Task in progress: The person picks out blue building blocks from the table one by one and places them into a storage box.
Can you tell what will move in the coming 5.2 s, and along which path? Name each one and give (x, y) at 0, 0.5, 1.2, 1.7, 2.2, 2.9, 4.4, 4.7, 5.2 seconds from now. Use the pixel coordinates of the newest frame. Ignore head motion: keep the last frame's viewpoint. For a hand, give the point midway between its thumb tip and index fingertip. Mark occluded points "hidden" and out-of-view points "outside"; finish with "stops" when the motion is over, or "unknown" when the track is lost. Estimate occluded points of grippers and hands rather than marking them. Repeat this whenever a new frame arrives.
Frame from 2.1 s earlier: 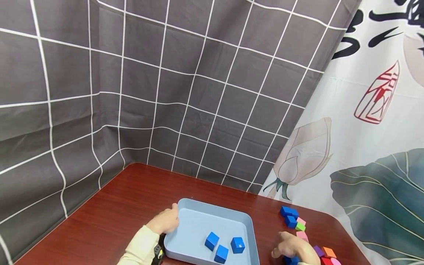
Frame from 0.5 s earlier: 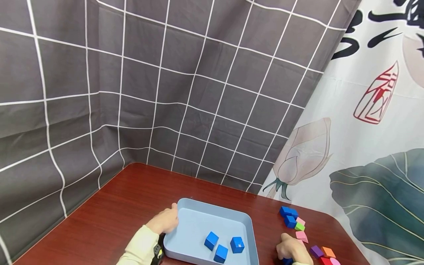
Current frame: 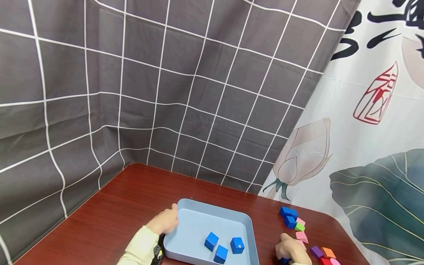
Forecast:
blue cube block: (285, 261) (282, 259) (270, 253) (265, 243) (259, 234) (253, 226) (234, 234) stops
right hand: (283, 253) (281, 252) (269, 247) (260, 245) (259, 240) (254, 229) (233, 235) (233, 239) (232, 241)

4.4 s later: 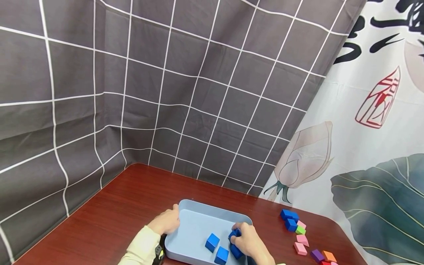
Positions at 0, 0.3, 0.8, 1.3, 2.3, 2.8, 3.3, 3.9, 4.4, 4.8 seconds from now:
right hand: (234, 237) (233, 240) (233, 243) (232, 236) (276, 225) (284, 224) (284, 227) (285, 228) (288, 226) (288, 225)

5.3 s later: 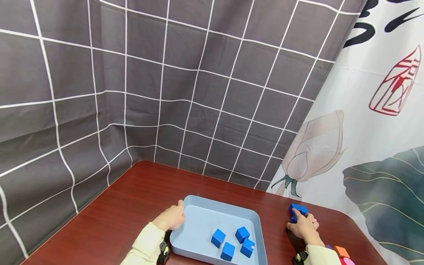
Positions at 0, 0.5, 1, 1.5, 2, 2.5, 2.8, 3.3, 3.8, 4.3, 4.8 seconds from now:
blue cube block: (294, 219) (292, 221) (276, 214) (260, 209) (250, 214) (247, 220) (247, 222) stops
right hand: (294, 219) (292, 225) (276, 215) (257, 210) (247, 216) (244, 223) (244, 225) (246, 222) (268, 207) (288, 203) (291, 209)

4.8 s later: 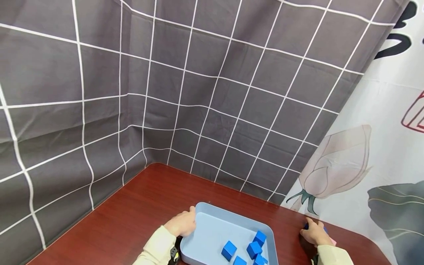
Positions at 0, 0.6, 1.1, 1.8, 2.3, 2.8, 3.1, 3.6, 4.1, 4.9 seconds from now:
blue cube block: (307, 226) (301, 230) (295, 234) (283, 239) (281, 229) (272, 223) (265, 228) (258, 228) (252, 231) (247, 241)
right hand: (308, 226) (303, 231) (296, 237) (284, 244) (281, 230) (270, 224) (264, 227) (257, 228) (252, 230) (247, 238)

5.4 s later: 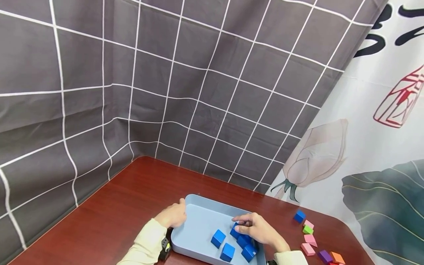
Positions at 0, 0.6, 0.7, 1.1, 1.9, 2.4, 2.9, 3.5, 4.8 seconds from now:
blue cube block: (299, 216) (299, 216) (299, 216) (299, 216) (296, 215) (293, 216) (273, 218) (248, 228) hidden
right hand: (238, 226) (262, 214) (266, 214) (283, 208) (299, 215) (296, 217) (276, 216) (249, 228) unknown

